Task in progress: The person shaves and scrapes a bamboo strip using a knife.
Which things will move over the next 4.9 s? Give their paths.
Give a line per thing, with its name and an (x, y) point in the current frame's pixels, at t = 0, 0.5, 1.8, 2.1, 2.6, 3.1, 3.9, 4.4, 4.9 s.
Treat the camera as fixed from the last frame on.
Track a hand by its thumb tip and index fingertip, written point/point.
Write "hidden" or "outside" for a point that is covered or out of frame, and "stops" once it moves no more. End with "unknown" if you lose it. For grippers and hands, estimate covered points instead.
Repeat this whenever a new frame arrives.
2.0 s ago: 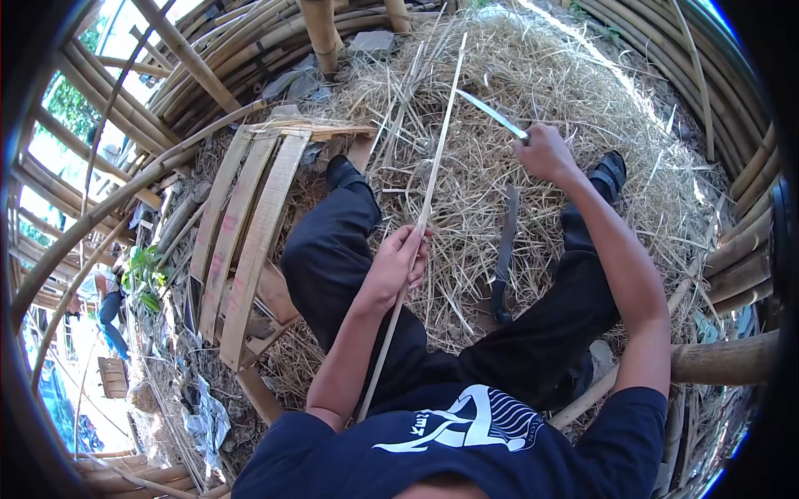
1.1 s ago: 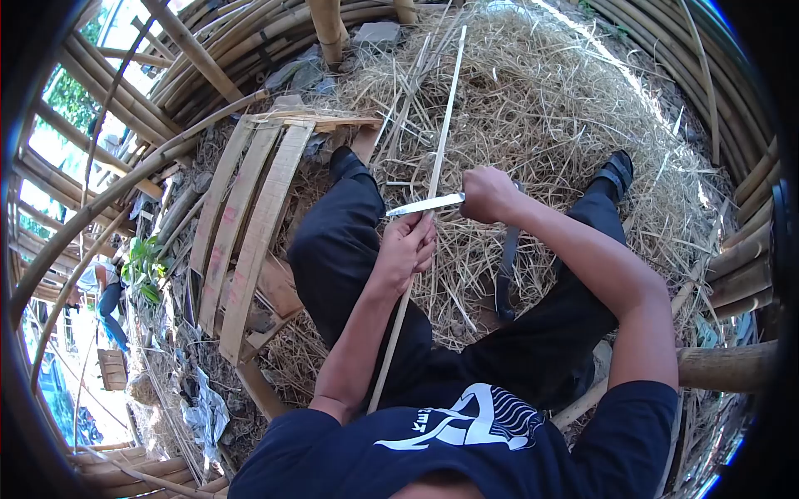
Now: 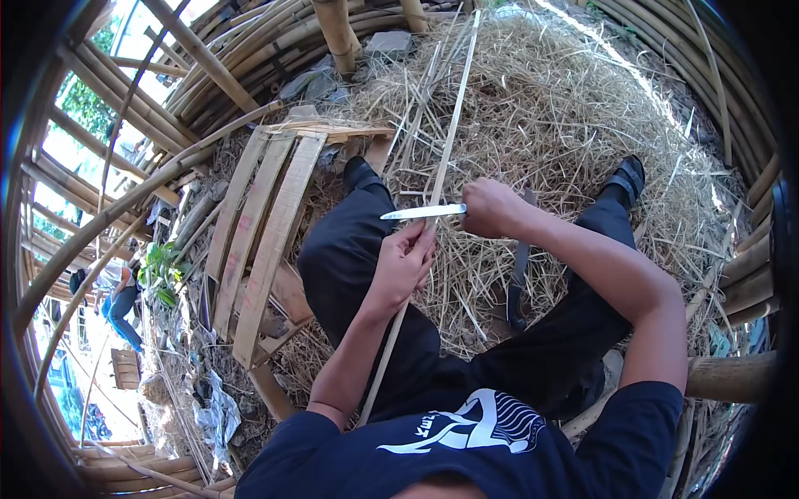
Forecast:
long thin bamboo strip: (432, 212) (412, 249) (415, 228) (427, 205) (419, 218) (422, 224) (429, 223) (458, 264) (443, 246)
small knife with shiny blade and black handle: (444, 210) (571, 109) (543, 111) (466, 176) (456, 182) (554, 107) (457, 195) (557, 133) (486, 178)
left hand: (433, 233)/(442, 237) (406, 307)/(413, 284) (406, 280)/(414, 259) (426, 244)/(423, 219) (423, 243)/(427, 227) (415, 270)/(418, 251) (431, 239)/(429, 222) (435, 324)/(438, 306) (431, 296)/(428, 271)
right hand: (472, 216)/(481, 215) (573, 124)/(579, 126) (553, 125)/(562, 129) (492, 186)/(503, 189) (486, 175)/(491, 175) (560, 131)/(569, 138) (482, 191)/(489, 189) (576, 148)/(581, 143) (514, 190)/(518, 186)

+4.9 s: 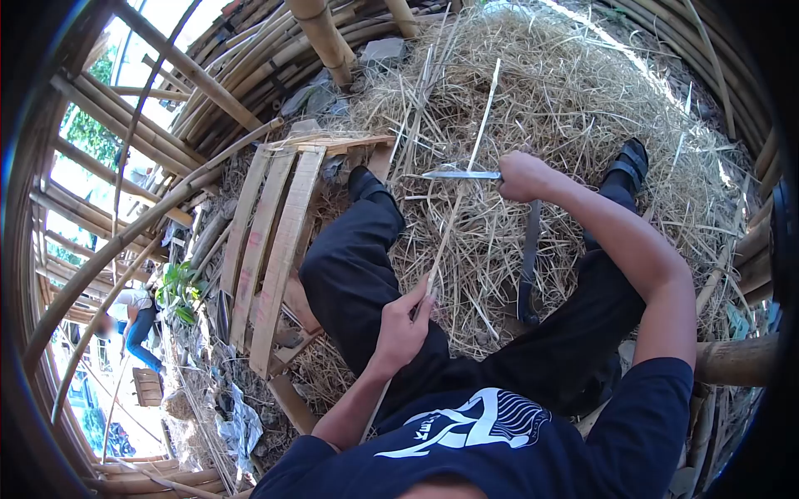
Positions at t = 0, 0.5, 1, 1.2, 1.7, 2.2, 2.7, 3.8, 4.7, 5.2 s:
long thin bamboo strip: (442, 247) (456, 267) (444, 235) (450, 236) (432, 212) (442, 242) (445, 294) (444, 290) (438, 294) (446, 264)
small knife with shiny blade and black handle: (482, 176) (540, 133) (498, 118) (498, 117) (459, 152) (482, 178) (516, 160) (509, 165) (510, 170) (464, 192)
left hand: (433, 297)/(429, 274) (430, 338)/(426, 314) (428, 318)/(422, 291) (437, 313)/(421, 283) (429, 248)/(429, 240) (437, 271)/(434, 257) (430, 330)/(433, 320) (427, 337)/(432, 329) (423, 338)/(427, 330) (436, 334)/(437, 308)
right hand: (511, 185)/(516, 181) (556, 141)/(561, 138) (480, 131)/(490, 148) (475, 137)/(487, 147) (464, 165)/(488, 173) (505, 177)/(511, 176) (534, 157)/(537, 155) (525, 167)/(528, 167) (529, 172)/(534, 171) (479, 211)/(494, 206)

